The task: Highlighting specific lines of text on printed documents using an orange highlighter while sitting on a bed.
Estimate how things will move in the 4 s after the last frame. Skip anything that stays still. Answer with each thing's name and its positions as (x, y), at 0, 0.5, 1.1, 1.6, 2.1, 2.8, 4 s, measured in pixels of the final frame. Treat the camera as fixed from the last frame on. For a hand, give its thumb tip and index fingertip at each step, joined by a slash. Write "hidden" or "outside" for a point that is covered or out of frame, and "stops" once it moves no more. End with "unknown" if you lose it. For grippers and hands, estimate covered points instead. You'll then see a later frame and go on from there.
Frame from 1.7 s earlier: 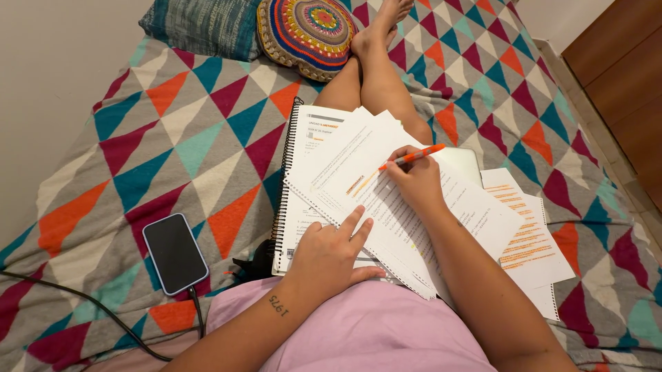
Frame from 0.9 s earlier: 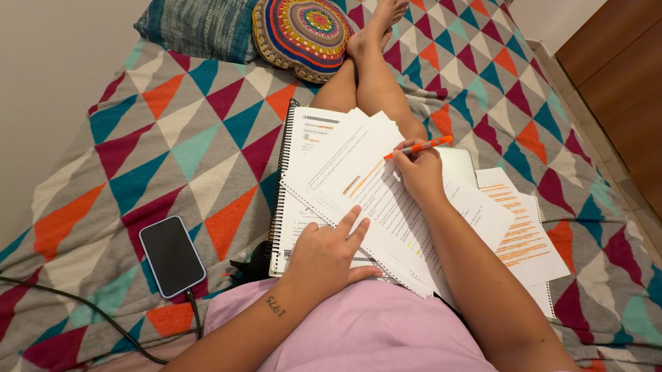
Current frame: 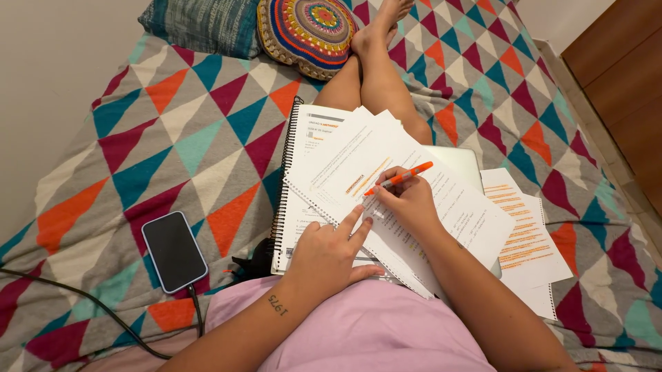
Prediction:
orange highlighter: (399, 178) (393, 179) (415, 164) (416, 157) (421, 149) (427, 146) (396, 184)
right hand: (375, 189)/(379, 186) (373, 189)/(374, 187) (391, 169)/(391, 166) (394, 162)/(394, 162) (398, 155)/(397, 153) (406, 152)/(405, 150) (373, 193)/(376, 191)

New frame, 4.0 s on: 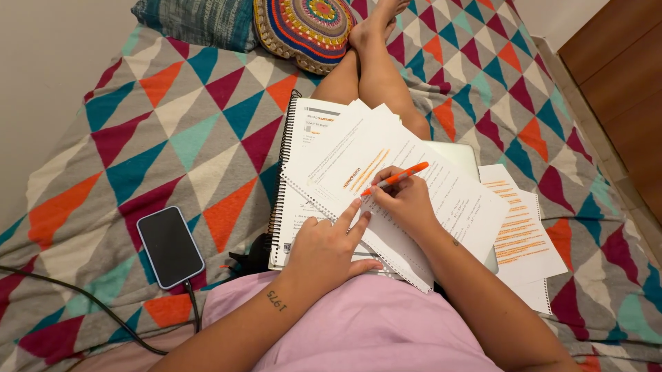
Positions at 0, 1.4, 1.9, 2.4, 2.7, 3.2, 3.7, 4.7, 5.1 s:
orange highlighter: (395, 179) (429, 162) (402, 169) (420, 155) (424, 157) (406, 178) (402, 182) (405, 177) (419, 163)
left hand: (385, 264)/(369, 214) (382, 262)/(368, 215) (382, 262)/(367, 215) (382, 262)/(367, 215) (382, 262)/(367, 215) (384, 273)/(378, 229) stops
right hand: (372, 188)/(375, 187) (403, 165)/(401, 163) (379, 176)/(380, 177) (398, 161)/(396, 160) (401, 160)/(399, 158) (382, 189)/(383, 183) (379, 191)/(381, 190) (383, 186)/(385, 185) (396, 169)/(397, 168)

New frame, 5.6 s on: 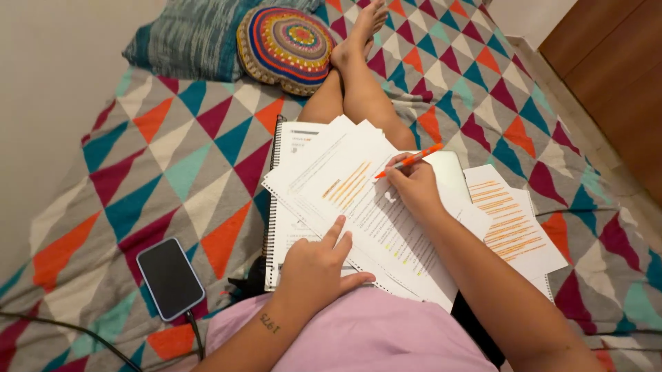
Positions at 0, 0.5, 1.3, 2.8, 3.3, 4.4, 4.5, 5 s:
orange highlighter: (409, 161) (390, 170) (403, 159) (422, 146) (379, 189) (370, 197) (372, 194) (382, 194)
right hand: (388, 168)/(388, 170) (369, 179)/(372, 182) (383, 166)/(383, 168) (406, 148)/(399, 150) (361, 200)/(361, 203) (352, 208)/(352, 205) (354, 206)/(354, 202) (362, 203)/(361, 202)

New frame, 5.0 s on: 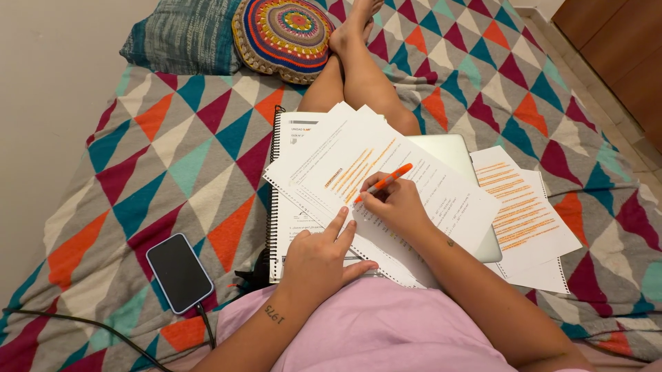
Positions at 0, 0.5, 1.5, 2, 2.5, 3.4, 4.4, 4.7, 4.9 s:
orange highlighter: (384, 183) (392, 174) (407, 159) (402, 155) (405, 152) (420, 134) (407, 149) (379, 186) (376, 190)
right hand: (364, 193)/(363, 192) (373, 187)/(371, 184) (385, 171)/(383, 169) (383, 166)/(382, 165) (385, 162)/(384, 160) (400, 141)/(398, 140) (387, 158)/(382, 160) (359, 198)/(360, 195) (358, 203)/(357, 201)

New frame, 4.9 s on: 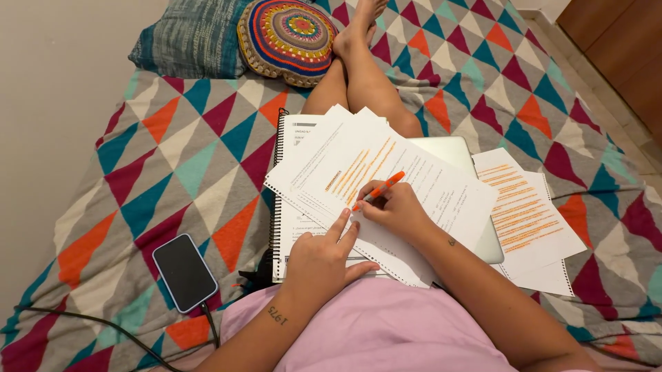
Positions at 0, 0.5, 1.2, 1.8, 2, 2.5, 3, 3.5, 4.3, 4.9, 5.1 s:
orange highlighter: (379, 190) (396, 184) (406, 173) (405, 172) (415, 161) (405, 191) (398, 196) (421, 172) (428, 164) (431, 152) (424, 155)
right hand: (360, 203)/(360, 201) (375, 197)/(373, 195) (385, 184)/(384, 182) (384, 182)/(383, 180) (392, 173)/(391, 171) (383, 204)/(384, 200) (378, 207)/(379, 206) (397, 183)/(396, 182) (404, 173)/(402, 171) (411, 159)/(408, 159) (400, 164)/(400, 162)

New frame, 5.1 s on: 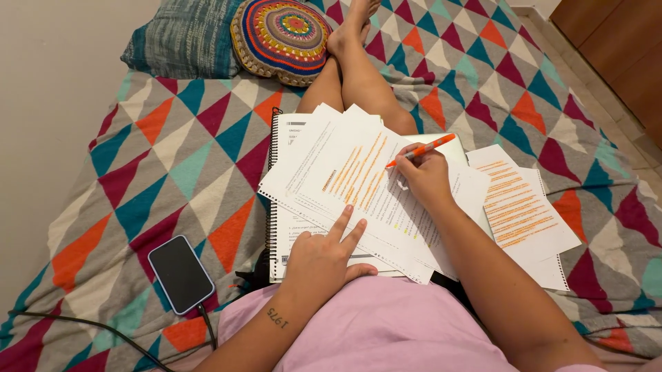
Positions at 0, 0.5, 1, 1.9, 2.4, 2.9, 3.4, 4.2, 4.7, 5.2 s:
orange highlighter: (420, 151) (431, 137) (420, 134) (421, 130) (415, 153) (378, 181) (383, 178) (388, 173) (408, 166) (402, 171)
left hand: (377, 268)/(364, 222) (377, 268)/(364, 222) (376, 268)/(362, 222) (376, 268)/(363, 221) (377, 265)/(343, 208) (379, 269)/(357, 216) (378, 269)/(357, 217) (377, 270)/(356, 218) (378, 272)/(361, 218) (378, 272)/(363, 218)
right hand: (397, 160)/(397, 159) (410, 143)/(406, 144) (400, 144)/(398, 143) (402, 136)/(400, 136) (394, 164)/(390, 162) (360, 192)/(361, 191) (364, 188)/(365, 186) (371, 180)/(370, 179) (386, 174)/(383, 173) (379, 178)/(377, 176)

